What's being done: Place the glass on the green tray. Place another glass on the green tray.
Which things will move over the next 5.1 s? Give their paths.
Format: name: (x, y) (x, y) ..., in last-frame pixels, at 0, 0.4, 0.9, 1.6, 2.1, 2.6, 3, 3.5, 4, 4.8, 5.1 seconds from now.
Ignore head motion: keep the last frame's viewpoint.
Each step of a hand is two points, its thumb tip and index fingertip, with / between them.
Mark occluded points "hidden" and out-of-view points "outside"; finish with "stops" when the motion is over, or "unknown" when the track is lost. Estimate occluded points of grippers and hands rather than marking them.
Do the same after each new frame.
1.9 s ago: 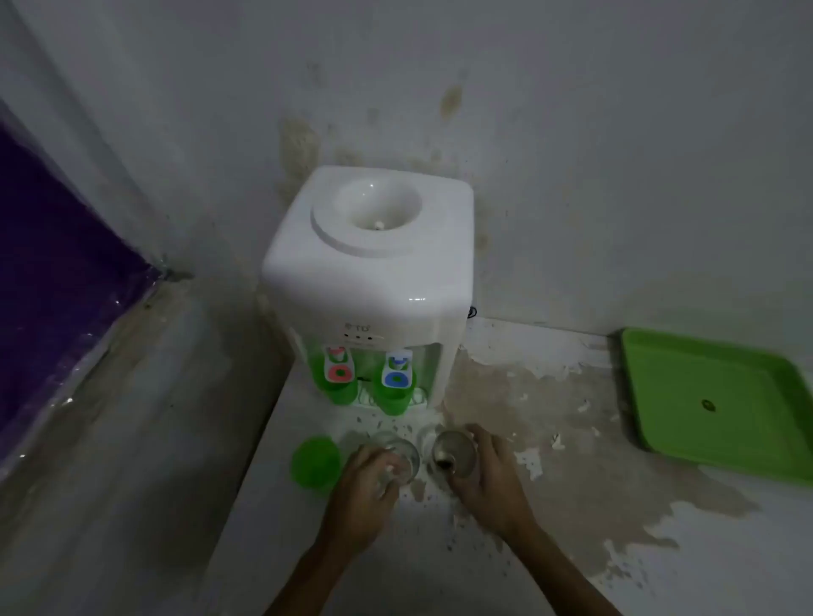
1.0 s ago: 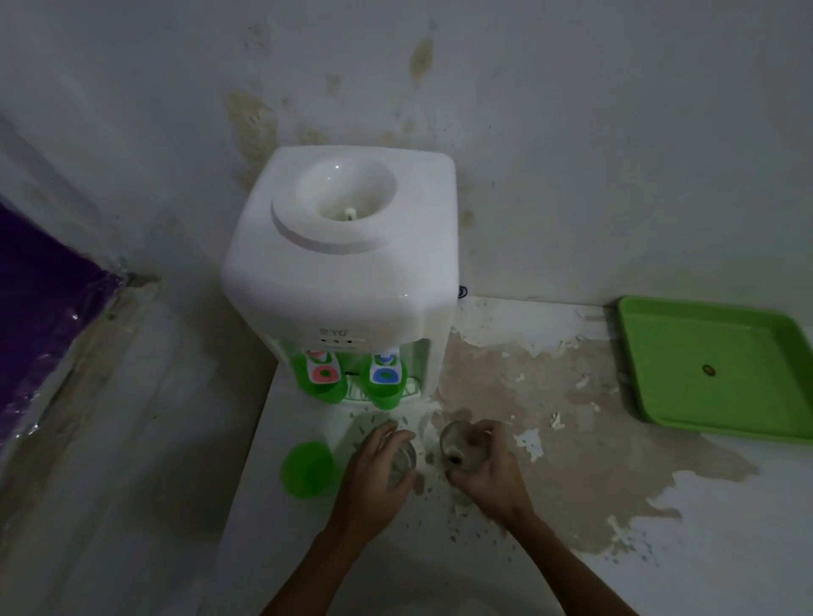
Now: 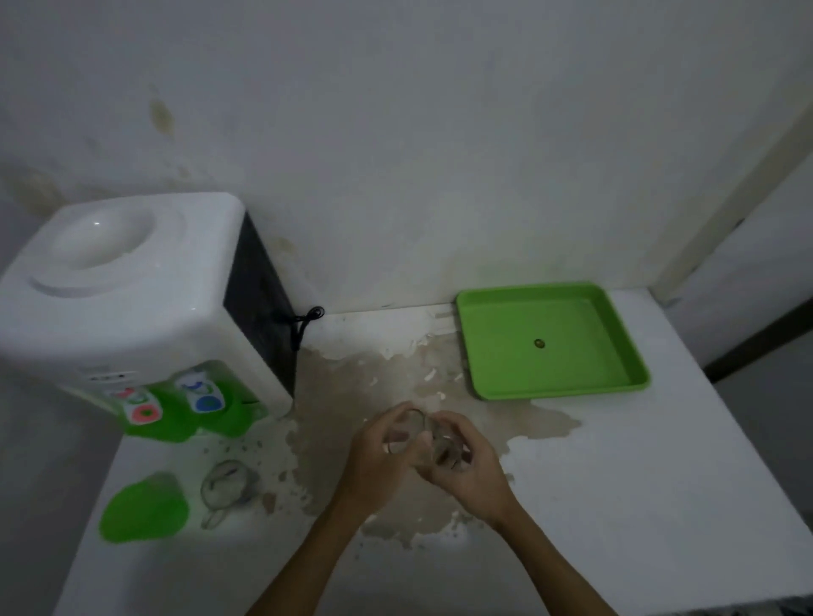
small clear glass: (426, 439) (486, 429) (514, 356) (491, 310) (485, 305) stops
clear glass mug with handle: (230, 488) (230, 488) (230, 488) (230, 488) (230, 488) (230, 488) (230, 488) (230, 488) (233, 481) (367, 455) (463, 439)
left hand: (424, 436)/(418, 407) (461, 419)/(461, 409) (480, 357)/(482, 353) (465, 345)/(470, 339) (467, 351)/(473, 341) (434, 383)/(442, 374) (340, 472)/(346, 465) (236, 511)/(229, 468) (241, 497)/(239, 456) (376, 458)/(360, 426) (461, 445)/(454, 416)
right hand: (419, 461)/(430, 418) (497, 443)/(495, 412) (518, 366)/(527, 349) (487, 321)/(492, 296) (501, 319)/(485, 292) (475, 349)/(469, 348) (399, 423)/(387, 426) (294, 467)/(282, 469) (283, 470)/(264, 472) (380, 434)/(358, 446) (470, 416)/(453, 426)

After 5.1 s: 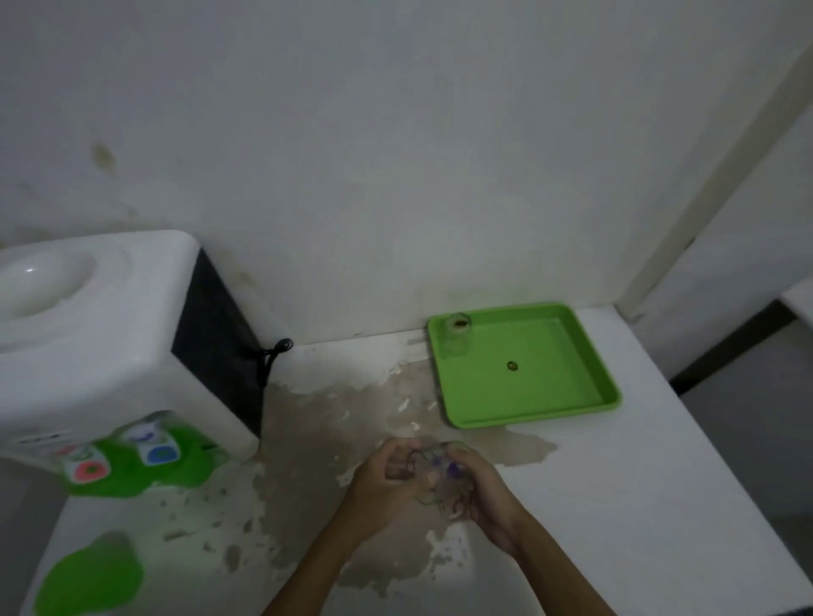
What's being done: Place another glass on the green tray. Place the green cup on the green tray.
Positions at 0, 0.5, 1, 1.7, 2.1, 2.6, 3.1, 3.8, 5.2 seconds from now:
clear glass mug with handle: (438, 474) (509, 394) (484, 360) (469, 362) stops
green plastic cup: (89, 580) (89, 580) (89, 580) (89, 580) (89, 580) (89, 580) (89, 580) (119, 561) (502, 422)
left hand: (435, 482)/(427, 451) (454, 415)/(459, 403) (450, 388)/(452, 381) (454, 395)/(458, 384) (433, 420)/(440, 409) (308, 505)/(315, 493) (122, 578)/(123, 564) (105, 589)/(97, 538) (466, 435)/(475, 424)
right hand: (443, 450)/(428, 460) (503, 379)/(518, 378) (467, 367)/(491, 345) (466, 377)/(475, 344) (470, 383)/(472, 371) (371, 467)/(365, 467) (220, 524)/(213, 527) (187, 537)/(178, 540) (516, 412)/(528, 399)

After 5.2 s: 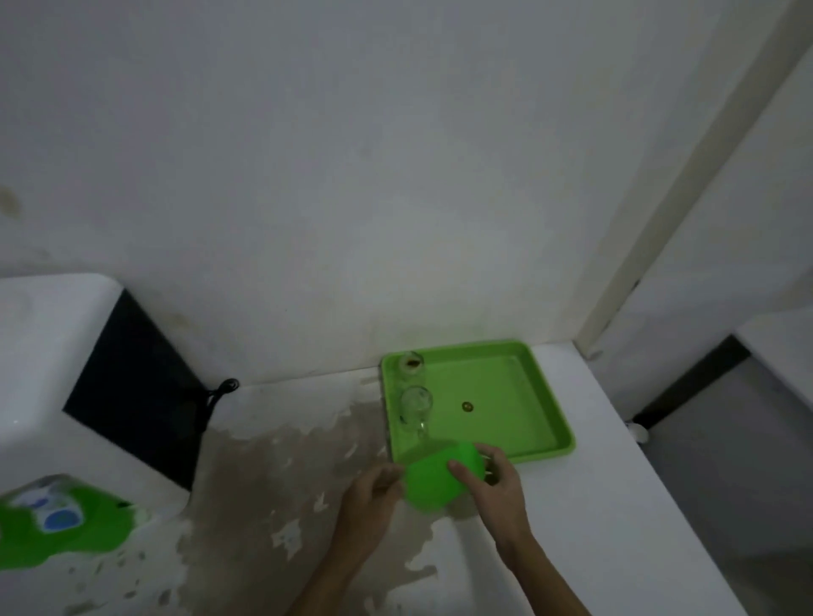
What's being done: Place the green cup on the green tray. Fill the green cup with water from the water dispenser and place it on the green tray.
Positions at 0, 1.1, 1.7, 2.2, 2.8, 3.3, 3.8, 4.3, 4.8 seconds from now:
green plastic cup: (443, 475) (453, 367) stops
green plastic cup: (89, 527) (89, 527) (89, 527) (89, 527) (89, 527) (89, 527) (87, 527) (79, 558) (108, 576)
left hand: (400, 493)/(408, 481) (422, 391)/(418, 359) (416, 406)/(411, 386) (361, 485)/(367, 471) outside outside (30, 599)/(26, 574) (22, 582)/(20, 559) (84, 574)/(95, 538)
right hand: (451, 468)/(465, 453) (446, 368)/(459, 339) (458, 386)/(475, 352) (415, 452)/(407, 452) (200, 570)/(182, 577) (92, 578)/(131, 520) (50, 557)/(96, 504) (58, 595)/(94, 538) outside/(126, 544)

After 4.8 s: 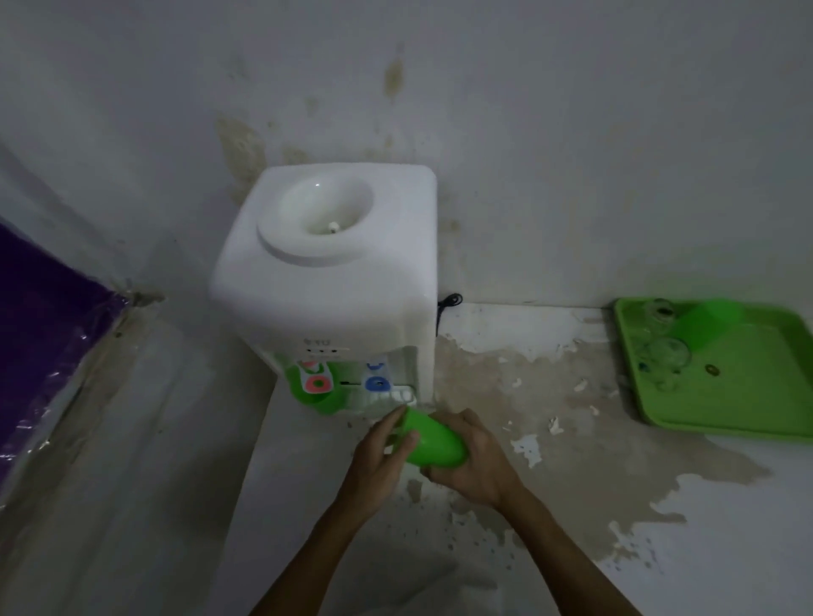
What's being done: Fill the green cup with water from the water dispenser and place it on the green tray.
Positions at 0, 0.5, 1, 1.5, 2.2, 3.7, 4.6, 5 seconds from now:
green plastic cup: (431, 439) (550, 446) (751, 442) (777, 384) (724, 371) (719, 367) stops
green plastic cup: (319, 392) (319, 392) (319, 392) (319, 392) (319, 392) (319, 392) (337, 392) (335, 402)
left hand: (411, 433)/(404, 406) (515, 432)/(523, 434) (717, 425)/(731, 432) (720, 385)/(741, 379) (701, 369)/(705, 351) (511, 476)/(524, 471) (352, 402)/(310, 377) (349, 403)/(314, 374)
right hand: (423, 472)/(430, 417) (566, 468)/(588, 420) (777, 452)/(806, 418) (773, 393)/(800, 367) (726, 383)/(747, 351) (566, 448)/(560, 449) (386, 408)/(381, 391) (390, 417)/(389, 405)

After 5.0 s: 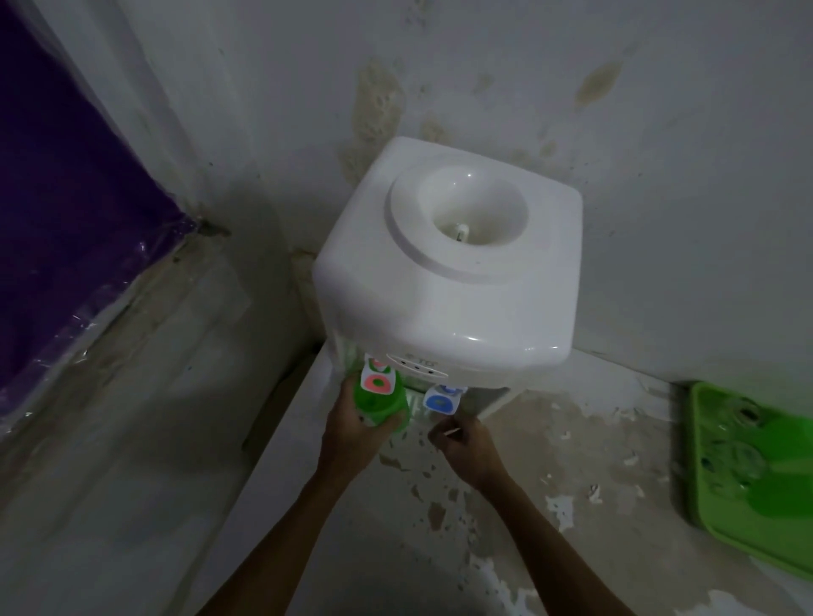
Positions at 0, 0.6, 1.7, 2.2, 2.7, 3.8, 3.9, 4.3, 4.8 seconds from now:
green plastic cup: (380, 401) (407, 441) (729, 576) outside outside outside outside outside outside
left hand: (404, 415)/(373, 370) (404, 445)/(384, 413) (726, 592)/(712, 572) outside (780, 551)/(806, 552) (771, 557)/(787, 554) (772, 557)/(793, 555) (766, 535)/(796, 538) (759, 532)/(778, 531)
right hand: (436, 437)/(436, 423) (426, 456)/(431, 439) (774, 612)/outside outside outside outside outside outside outside

